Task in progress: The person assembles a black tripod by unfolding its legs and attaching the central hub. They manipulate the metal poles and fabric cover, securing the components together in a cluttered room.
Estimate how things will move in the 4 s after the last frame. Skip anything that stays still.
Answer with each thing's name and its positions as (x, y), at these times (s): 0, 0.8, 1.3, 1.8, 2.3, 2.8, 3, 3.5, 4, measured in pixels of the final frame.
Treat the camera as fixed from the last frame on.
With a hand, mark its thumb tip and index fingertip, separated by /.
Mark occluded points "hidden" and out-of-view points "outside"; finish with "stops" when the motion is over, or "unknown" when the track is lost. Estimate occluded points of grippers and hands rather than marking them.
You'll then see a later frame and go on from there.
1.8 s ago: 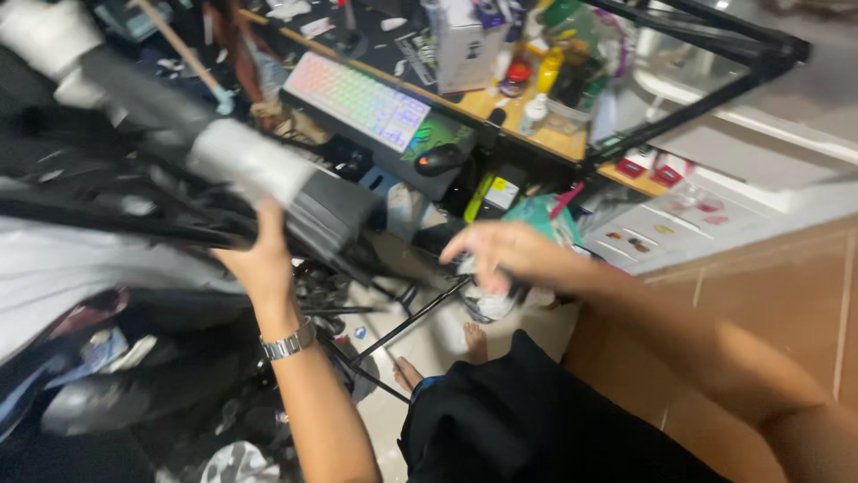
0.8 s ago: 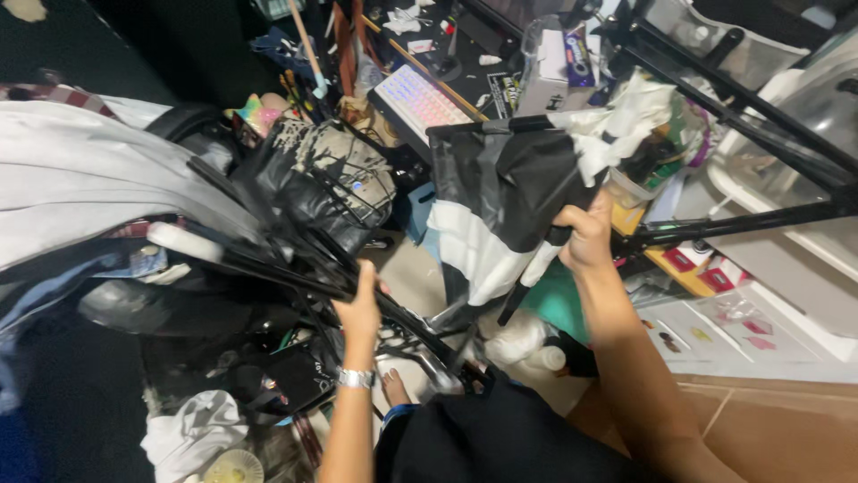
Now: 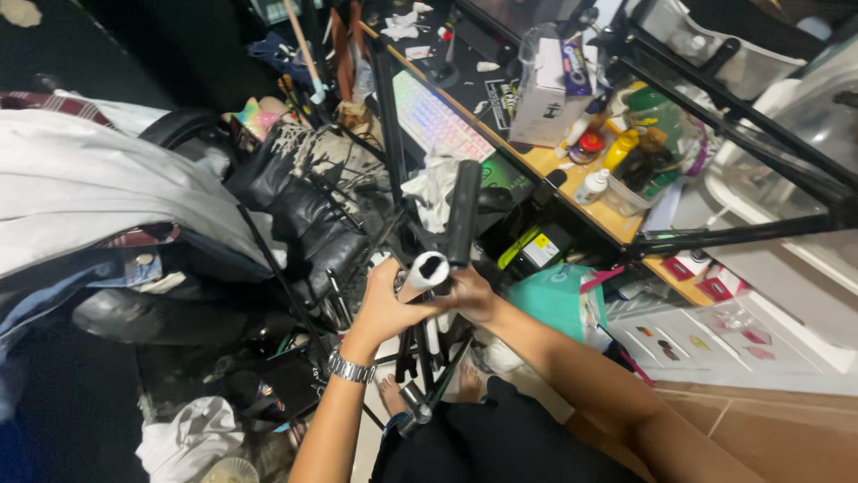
black folding pole frame with black-and-white fabric: (418, 288) (387, 301) (394, 290) (397, 301) (409, 305) (406, 322) (405, 322) (400, 312) (416, 296)
left hand: (445, 303)/(430, 268) (389, 322)/(384, 286) (416, 303)/(399, 275) (413, 310)/(401, 286) (428, 313)/(417, 300) (418, 334)/(403, 316) (421, 335)/(406, 323) (422, 323)/(412, 304) (432, 311)/(424, 313)
right hand: (429, 304)/(415, 265) (408, 226)/(408, 202) (410, 204)/(418, 188) (420, 220)/(454, 207) (466, 235)/(485, 218) (456, 211)/(457, 235) (449, 220)/(459, 239) (467, 195)/(474, 199) (474, 226)/(478, 210)

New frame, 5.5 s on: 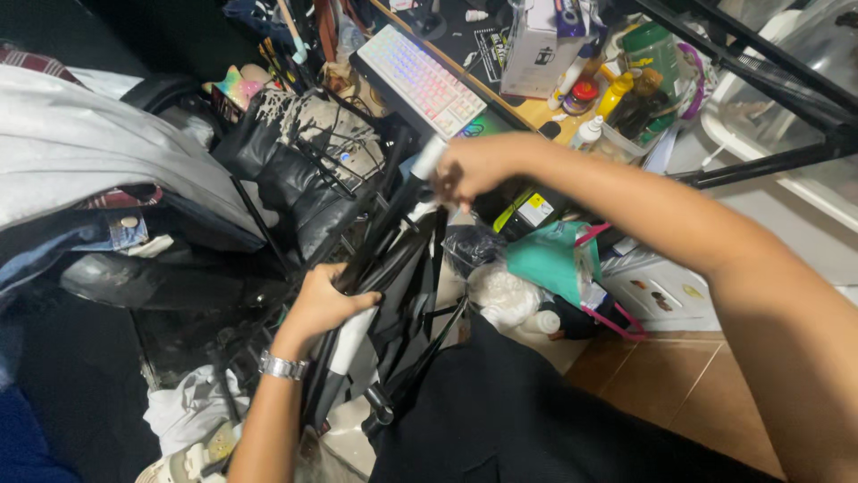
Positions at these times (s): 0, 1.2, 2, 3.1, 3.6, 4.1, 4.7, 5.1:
black folding pole frame with black-and-white fabric: (365, 275) (373, 286) (367, 251) (322, 224) (349, 196) (296, 193) (253, 207) (244, 226)
left hand: (375, 298)/(363, 289) (394, 312)/(381, 279) (383, 264)/(365, 251) (332, 228)/(322, 218) (378, 211)/(361, 193) (305, 194)/(271, 184) (265, 224)/(238, 202) (249, 236)/(216, 209)
right hand: (460, 204)/(445, 206) (438, 177)/(424, 179) (444, 136)/(444, 152) (416, 165)/(411, 170) (365, 133)/(354, 138) (401, 174)/(404, 148) (428, 190)/(424, 189) (438, 217)/(420, 225)

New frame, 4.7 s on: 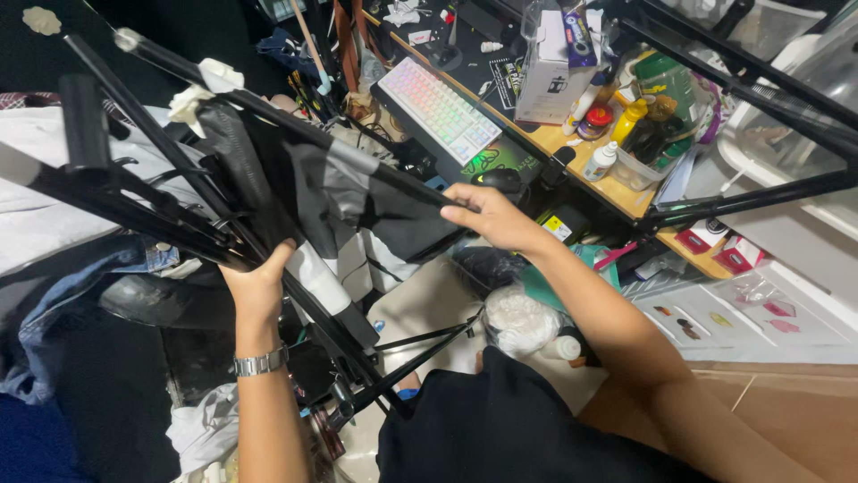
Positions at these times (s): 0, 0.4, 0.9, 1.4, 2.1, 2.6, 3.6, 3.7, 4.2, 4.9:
black folding pole frame with black-and-white fabric: (282, 228) (273, 245) (270, 237) (270, 245) (289, 254) (299, 247) (258, 261) (266, 258) (269, 255) (301, 249)
left hand: (291, 243)/(268, 223) (276, 254)/(248, 229) (260, 246)/(224, 219) (261, 246)/(231, 229) (272, 255)/(249, 242) (285, 252)/(254, 243) (247, 267)/(232, 249) (248, 266)/(239, 255) (252, 264)/(249, 257) (323, 259)/(303, 243)
right hand: (445, 213)/(441, 212) (453, 240)/(437, 247) (450, 228)/(439, 254) (453, 269)/(441, 285) (464, 262)/(452, 277) (471, 248)/(464, 264) (467, 199)/(460, 208) (460, 191)/(454, 199) (431, 255)/(412, 240) (392, 222)/(385, 209)

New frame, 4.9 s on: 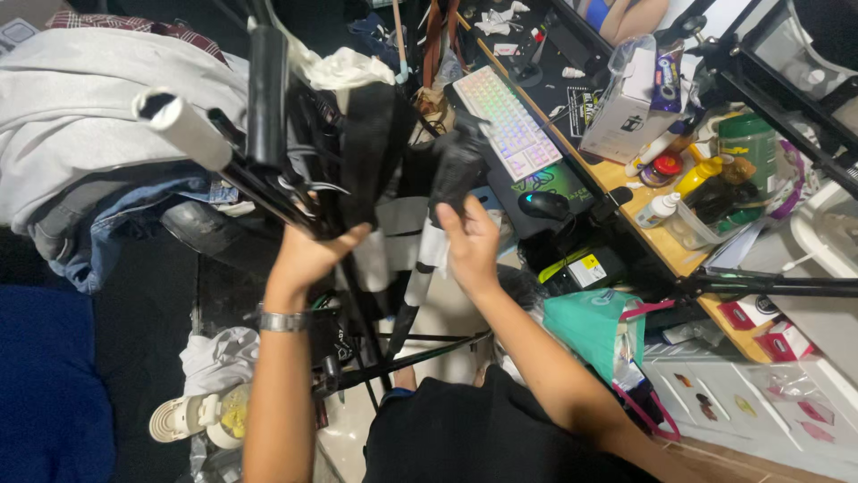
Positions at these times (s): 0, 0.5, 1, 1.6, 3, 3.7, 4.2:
black folding pole frame with black-and-white fabric: (351, 215) (369, 236) (352, 233) (357, 212) (294, 196) (436, 197) (383, 192)
left hand: (368, 229)/(354, 210) (413, 265)/(394, 227) (376, 252)/(359, 226) (379, 218)/(365, 210) (307, 176)/(258, 180) (459, 235)/(438, 203) (434, 211)/(404, 185)
right hand: (443, 211)/(439, 197) (380, 235)/(369, 215) (427, 224)/(426, 244) (409, 260)/(422, 215) (513, 227)/(509, 214) (476, 175)/(481, 160) (385, 154)/(386, 148)

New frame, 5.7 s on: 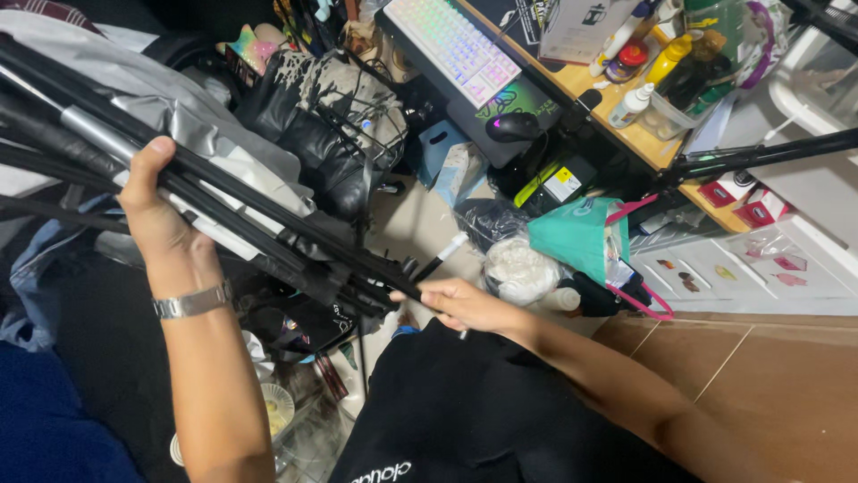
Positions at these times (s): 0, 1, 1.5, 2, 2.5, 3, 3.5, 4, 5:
black folding pole frame with black-and-white fabric: (201, 195) (164, 247) (134, 310) (110, 329) (100, 320) (80, 313) (128, 277) (93, 339) (106, 335)
left hand: (165, 141)/(167, 131) (92, 226)/(119, 165) (22, 277)/(47, 234) outside outside outside outside/(29, 243) outside outside
right hand: (424, 298)/(402, 302) (432, 289)/(426, 251) (473, 240)/(460, 228) (413, 267)/(410, 259) (385, 293)/(385, 284) (382, 264)/(379, 269) (390, 271)/(395, 273) (352, 290)/(354, 289) (383, 228)/(376, 209)

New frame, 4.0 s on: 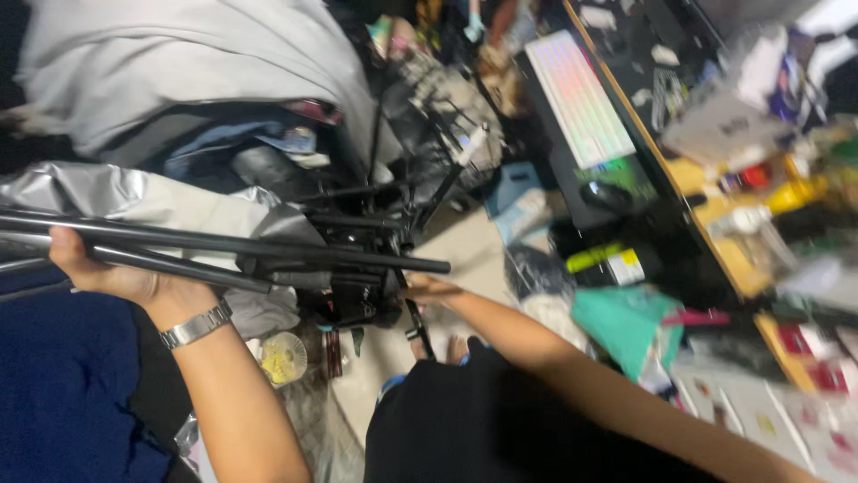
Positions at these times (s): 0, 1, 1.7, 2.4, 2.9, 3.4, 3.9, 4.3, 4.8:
black folding pole frame with black-and-white fabric: (181, 241) (189, 242) (172, 233) (289, 157) (316, 203) (296, 242) (297, 267) (308, 275) (336, 257)
left hand: (59, 235)/(88, 184) (99, 222)/(125, 187) (80, 232)/(104, 205) (348, 178)/(324, 163) (350, 203)/(339, 187) (316, 245)/(308, 229) (294, 269)/(304, 263) (322, 276)/(322, 262) (348, 275)/(340, 249)
right hand: (397, 294)/(399, 293) (450, 250)/(450, 229) (457, 176)/(456, 187) (374, 195)/(366, 156) (371, 207)/(359, 180) (321, 286)/(320, 233) (400, 229)/(393, 233) (389, 289)/(378, 271) (462, 255)/(456, 246)

